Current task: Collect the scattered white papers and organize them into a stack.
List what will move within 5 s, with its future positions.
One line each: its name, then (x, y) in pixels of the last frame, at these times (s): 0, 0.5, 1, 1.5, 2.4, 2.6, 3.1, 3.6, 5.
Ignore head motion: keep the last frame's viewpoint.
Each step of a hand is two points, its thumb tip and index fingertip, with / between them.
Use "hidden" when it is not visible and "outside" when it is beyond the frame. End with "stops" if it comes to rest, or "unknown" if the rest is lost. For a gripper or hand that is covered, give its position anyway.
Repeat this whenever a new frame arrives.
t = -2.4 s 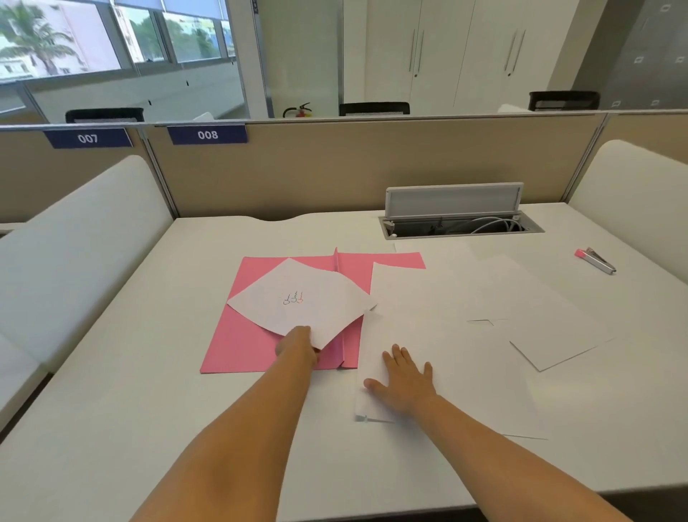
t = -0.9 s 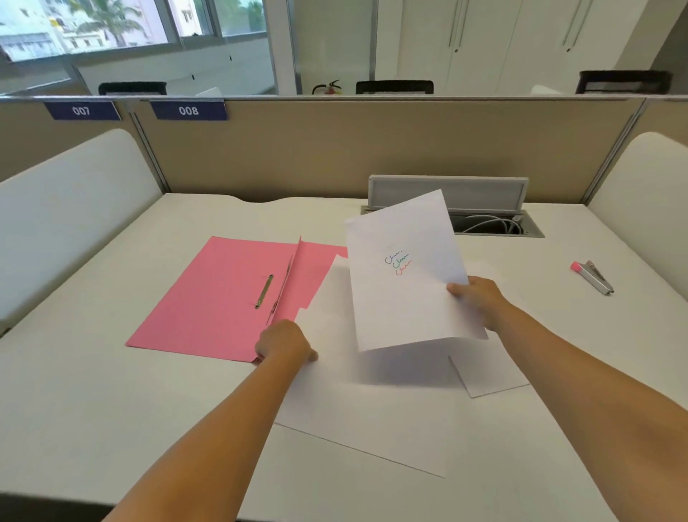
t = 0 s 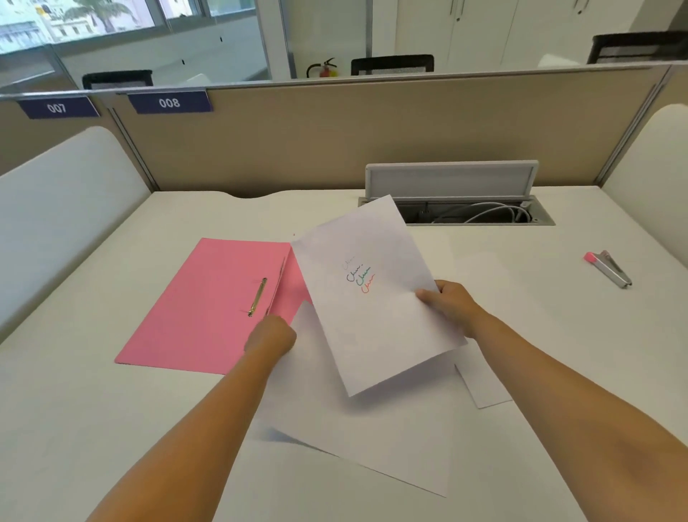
white sheet with colored handwriting: (376, 293) (367, 272) (344, 285) (350, 264) (332, 255) (306, 249) (274, 278) (279, 286) hidden
stack of white papers: (360, 414) (289, 305) (326, 290) (347, 261) (332, 252) (304, 248) (274, 281) (279, 289) (330, 232)
blank white sheet: (354, 363) (354, 363) (354, 363) (354, 363) (354, 363) (354, 363) (362, 334) (390, 216) hidden
left hand: (280, 339)/(281, 339) (291, 226)/(297, 231) (333, 189)/(343, 192) (270, 233)/(290, 218) (307, 278)/(301, 268) (281, 267)/(282, 264) (247, 287)/(245, 282) (245, 300)/(251, 287) (297, 258)/(296, 249)
right hand: (417, 292)/(415, 294) (411, 284)/(409, 276) (389, 280)/(391, 267) (398, 261)/(397, 258) (364, 280)/(371, 271) (377, 295)/(408, 290) (382, 346)/(431, 303) (436, 193)/(439, 206) (380, 236)/(380, 230)

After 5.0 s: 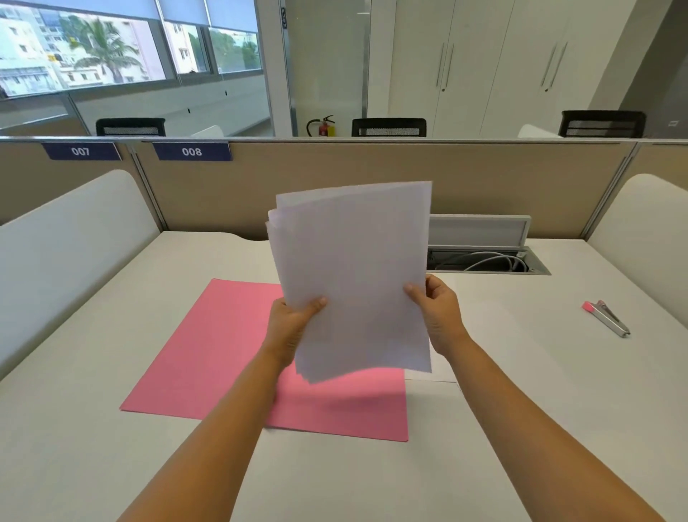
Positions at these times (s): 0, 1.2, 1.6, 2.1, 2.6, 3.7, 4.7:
stack of white papers: (357, 280) (363, 297) (365, 352) (364, 373) (367, 370) (372, 354) (376, 364)
blank white sheet: (435, 361) (435, 361) (435, 361) (438, 316) (442, 213) (374, 349) (381, 362)
left hand: (327, 304)/(325, 295) (341, 324)/(335, 315) (338, 355)/(335, 348) (335, 380)/(331, 378) (336, 354)/(339, 367) (342, 352)/(342, 344) (347, 357)/(343, 353)
right hand: (404, 285)/(403, 279) (385, 322)/(391, 313) (436, 315)/(453, 325) (450, 360)/(476, 348) (481, 234)/(490, 247) (404, 374)/(435, 354) (475, 359)/(511, 357)

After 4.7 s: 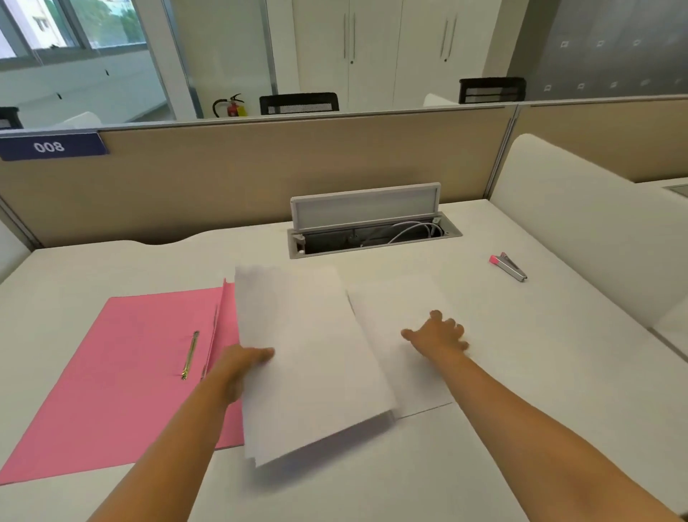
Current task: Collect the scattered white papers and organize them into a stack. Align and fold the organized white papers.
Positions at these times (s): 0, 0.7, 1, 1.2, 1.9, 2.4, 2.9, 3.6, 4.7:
stack of white papers: (306, 355) (311, 384) (309, 385) (307, 387) (312, 379) (316, 351) (308, 307) (314, 294) (336, 331)
blank white sheet: (306, 355) (311, 384) (309, 385) (307, 388) hidden hidden hidden hidden hidden
blank white sheet: (414, 339) (411, 317) (369, 264) (347, 313) (305, 374) hidden hidden hidden hidden
left hand: (274, 356)/(271, 351) (275, 385)/(275, 388) (271, 354)/(278, 370) (250, 345)/(270, 360) (226, 341)/(276, 357) (282, 349)/(281, 345) (281, 317)/(273, 299) (292, 267)/(286, 271) (273, 345)/(267, 308)
right hand: (401, 329)/(434, 319) (452, 300)/(451, 298) (378, 249)/(377, 245) (320, 276)/(328, 273) (351, 361)/(362, 351) (341, 331)/(361, 315) (341, 305)/(345, 288) (354, 267)/(361, 254) (394, 330)/(395, 298)

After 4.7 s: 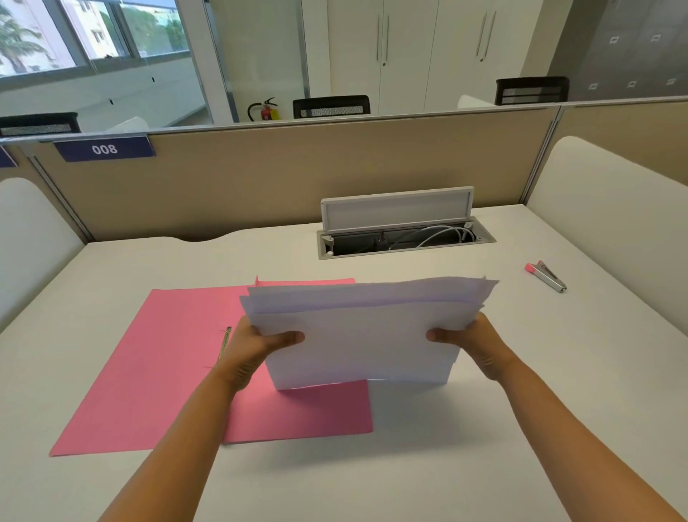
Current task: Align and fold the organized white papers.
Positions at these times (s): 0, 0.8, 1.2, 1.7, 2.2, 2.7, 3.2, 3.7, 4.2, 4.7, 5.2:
stack of white papers: (365, 334) (365, 344) (359, 340) (357, 320) (350, 332) (348, 335) (355, 310) (350, 313) (348, 318) (339, 315) (337, 327)
left hand: (305, 344)/(299, 307) (304, 340)/(300, 314) (309, 343)/(298, 312) (299, 329)/(288, 302) (297, 343)/(289, 317) (296, 350)/(288, 327) (281, 278)/(246, 251) (368, 248)/(369, 232) (386, 260)/(388, 243) (360, 238)/(384, 225) (356, 229)/(350, 175)
right hand: (424, 336)/(425, 304) (427, 345)/(425, 317) (418, 343)/(420, 315) (416, 325)/(422, 298) (406, 343)/(410, 319) (399, 349)/(405, 328) (413, 294)/(428, 314) (398, 281)/(406, 300) (392, 277)/(394, 278) (385, 278)/(388, 287) (381, 286)/(382, 282)

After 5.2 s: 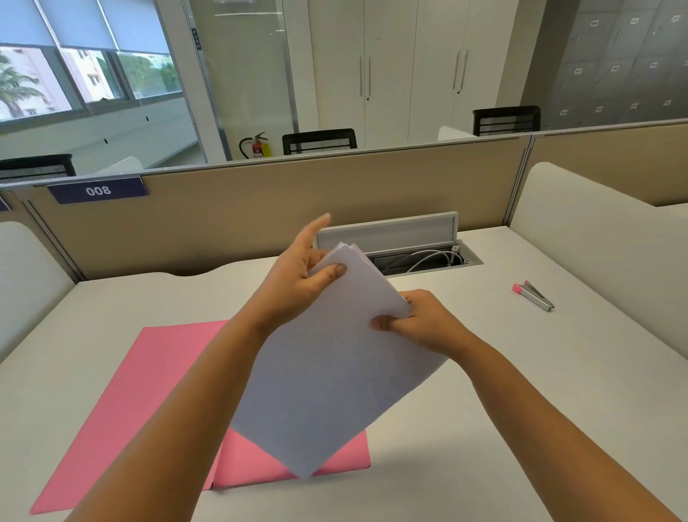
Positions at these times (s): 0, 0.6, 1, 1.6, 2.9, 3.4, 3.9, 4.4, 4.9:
stack of white papers: (328, 361) (327, 377) (326, 381) (332, 378) (323, 366) (324, 361) (315, 359) (338, 348) (353, 351)
left hand: (342, 263)/(334, 213) (351, 276)/(353, 267) (350, 275)/(345, 273) (343, 273)/(341, 263) (343, 277)/(340, 289) (330, 273)/(333, 285) (322, 267)/(331, 276) (352, 269)/(351, 277) (368, 278)/(363, 283)
right hand: (370, 317)/(371, 312) (355, 266)/(348, 258) (357, 268)/(349, 267) (360, 262)/(355, 247) (355, 261)/(355, 235) (346, 261)/(344, 266) (353, 275)/(351, 281) (409, 273)/(405, 280) (507, 303)/(513, 289)

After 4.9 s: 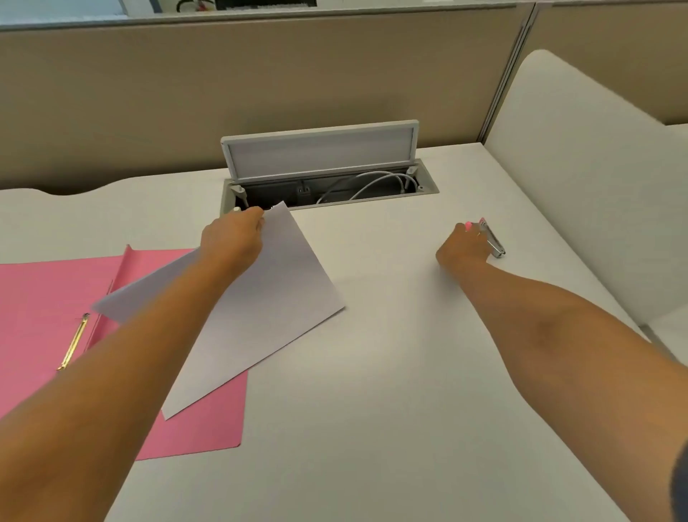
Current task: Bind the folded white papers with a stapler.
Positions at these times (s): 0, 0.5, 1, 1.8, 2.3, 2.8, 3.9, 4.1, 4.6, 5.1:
stack of white papers: (237, 310) (236, 309) (205, 342) (131, 370) (125, 356) (121, 350) (191, 337) (198, 335) (209, 325) (211, 326)
pink and silver stapler: (487, 239) (461, 232) (289, 218) (58, 261) outside (53, 249) (467, 261) (482, 254) (482, 233) (479, 228)
left hand: (259, 216)/(258, 220) (257, 218)/(257, 222) (208, 235)/(210, 256) (130, 246)/(141, 269) (119, 233)/(144, 247) (118, 230)/(143, 244) (213, 234)/(216, 240) (219, 236)/(220, 246) (229, 228)/(228, 243) (229, 226)/(228, 239)
right hand: (451, 246)/(463, 229) (463, 231)/(477, 228) (300, 197)/(291, 207) (133, 246)/(170, 222) (99, 237)/(136, 224) (129, 227)/(161, 210) (465, 269)/(480, 265) (485, 267)/(503, 262) (485, 243)/(495, 242) (471, 229)/(490, 222)

